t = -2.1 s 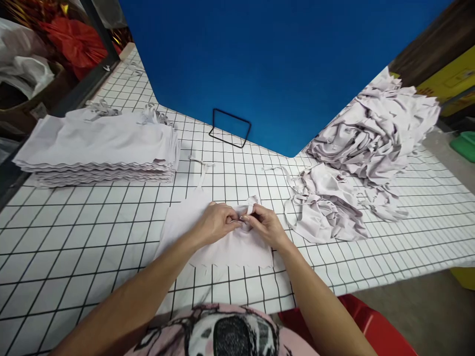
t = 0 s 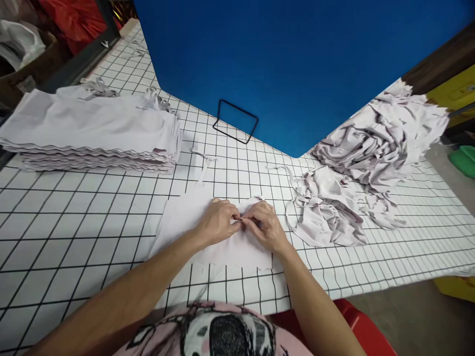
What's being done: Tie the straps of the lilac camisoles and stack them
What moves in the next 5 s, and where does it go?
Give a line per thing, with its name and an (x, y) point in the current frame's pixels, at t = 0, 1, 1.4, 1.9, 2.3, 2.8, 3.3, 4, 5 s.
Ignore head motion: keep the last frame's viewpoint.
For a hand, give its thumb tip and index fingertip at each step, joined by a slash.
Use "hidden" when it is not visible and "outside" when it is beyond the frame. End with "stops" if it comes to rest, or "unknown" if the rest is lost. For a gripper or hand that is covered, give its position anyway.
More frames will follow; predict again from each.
lilac camisole with straps: (221, 247) (219, 247) (222, 245) (220, 229) (219, 225) (215, 227) (213, 227) (208, 229) (214, 228)
left hand: (241, 221)/(237, 225) (242, 221)/(240, 226) (248, 223)/(242, 225) (248, 224)/(251, 206) (253, 241)/(255, 224) (198, 189)/(190, 193) (199, 188)/(190, 193) (198, 188)/(190, 192) (192, 188)/(189, 193)
right hand: (245, 219)/(243, 222) (252, 217)/(247, 225) (263, 203)/(254, 205) (267, 178)/(265, 178) (274, 180)/(273, 175) (194, 172)/(198, 175) (199, 170)/(202, 172) (190, 188)/(187, 174) (212, 278)/(214, 280)

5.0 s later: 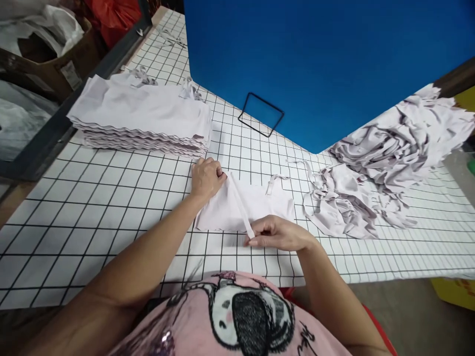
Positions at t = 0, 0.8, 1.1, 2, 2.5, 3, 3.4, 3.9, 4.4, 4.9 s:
lilac camisole with straps: (245, 208) (262, 211) (256, 208) (248, 210) (246, 208) (242, 209) (241, 210) (240, 209) (239, 211) (247, 206)
left hand: (221, 174)/(219, 177) (245, 177)/(242, 180) (241, 177)/(241, 181) (236, 194)/(230, 192) stops
right hand: (252, 245)/(249, 248) (245, 167)/(247, 173) (247, 166)/(249, 173) (241, 182)/(241, 186) (236, 186)/(236, 190) (236, 187)/(237, 192) (238, 187)/(239, 192) (236, 187)/(237, 192) (238, 187)/(238, 193) (245, 162)/(242, 163)

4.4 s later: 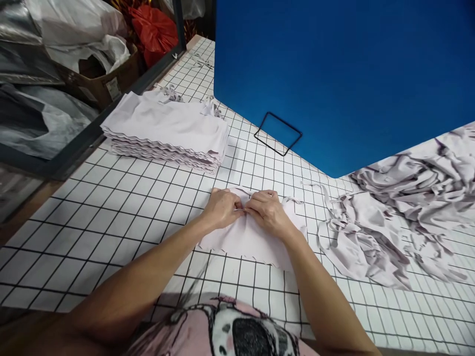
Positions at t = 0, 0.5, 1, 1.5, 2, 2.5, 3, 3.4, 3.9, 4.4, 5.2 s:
lilac camisole with straps: (246, 238) (255, 236) (255, 234) (261, 232) (264, 227) (239, 218) stops
lilac camisole with straps: (355, 245) (355, 245) (355, 245) (355, 245) (355, 245) (379, 245) (278, 259) (251, 260) (253, 266) (266, 263) (295, 271)
left hand: (242, 211)/(240, 214) (243, 212)/(239, 213) (242, 212)/(238, 214) (251, 213)/(252, 192) (252, 211)/(248, 186) (254, 209)/(251, 188) (314, 271)/(296, 249) (252, 241)/(245, 234) (238, 242)/(235, 222) (240, 243)/(234, 246) (256, 243)/(259, 239)
right hand: (248, 207)/(247, 213) (258, 182)/(255, 182) (239, 157)/(248, 165) (232, 161)/(246, 163) (249, 172)/(258, 162) (372, 268)/(371, 275) (350, 205)/(337, 210) (292, 234)/(289, 217) (288, 233)/(289, 238) (362, 242)/(365, 233) (369, 295)/(357, 306)

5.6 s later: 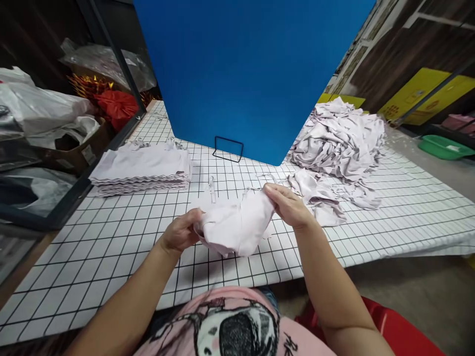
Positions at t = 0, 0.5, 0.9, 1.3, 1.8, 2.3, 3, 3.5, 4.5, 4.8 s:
lilac camisole with straps: (236, 224) (238, 202) (237, 199) (233, 212) (235, 202) (213, 207) (220, 214) (213, 205) (199, 210) (195, 207)
left hand: (200, 214)/(201, 231) (218, 185)/(228, 181) (208, 182)/(206, 189) (212, 183)/(213, 190) (210, 185)/(208, 186) unknown
right hand: (265, 187)/(271, 202) (253, 198)/(246, 185) (266, 179)/(261, 182) (255, 212)/(245, 195) (236, 204)/(243, 205) (239, 196)/(238, 199) (233, 182)/(229, 193) (227, 210)/(220, 199) (224, 228)/(225, 224) (216, 197)/(215, 176)

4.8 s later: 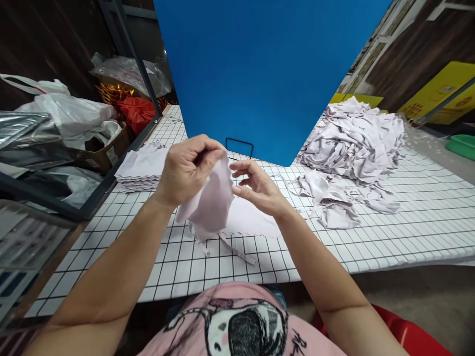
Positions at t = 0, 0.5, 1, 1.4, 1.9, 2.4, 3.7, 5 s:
lilac camisole with straps: (210, 201) (204, 185) (189, 177) (165, 143) (171, 158) (178, 156) (238, 210) (237, 213)
left hand: (220, 149)/(224, 154) (192, 118)/(199, 117) (156, 91)/(159, 85) (143, 64)/(142, 59) (90, 30)/(95, 18) (147, 67)/(151, 61) (198, 222)/(201, 223) (231, 209)/(232, 198)
right hand: (230, 191)/(229, 172) (237, 195)/(239, 196) (239, 245)/(244, 242) (232, 205)/(227, 184) unknown

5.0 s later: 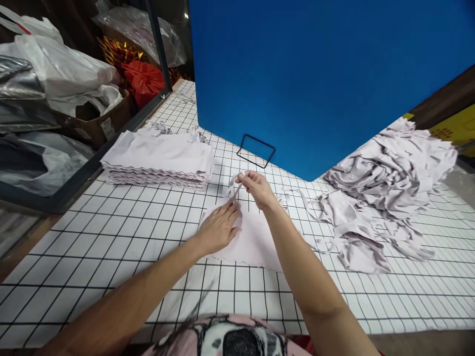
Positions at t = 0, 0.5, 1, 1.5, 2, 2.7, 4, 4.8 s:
lilac camisole with straps: (249, 237) (248, 236) (248, 237) (247, 242) (242, 238) (242, 236) (237, 239) (238, 240)
left hand: (240, 227)/(242, 212) (237, 227)/(242, 207) (236, 226)/(241, 203) (240, 227)/(242, 204) (232, 218)/(235, 205) (231, 217)/(231, 221) (229, 217)/(231, 218) (229, 219)/(224, 224)
right hand: (239, 175)/(239, 182) (253, 241)/(241, 237) (241, 248)/(247, 254) (254, 226)/(253, 236) (240, 205)/(243, 207) (254, 193)/(256, 180) (233, 214)/(235, 215) (230, 213)/(232, 217)

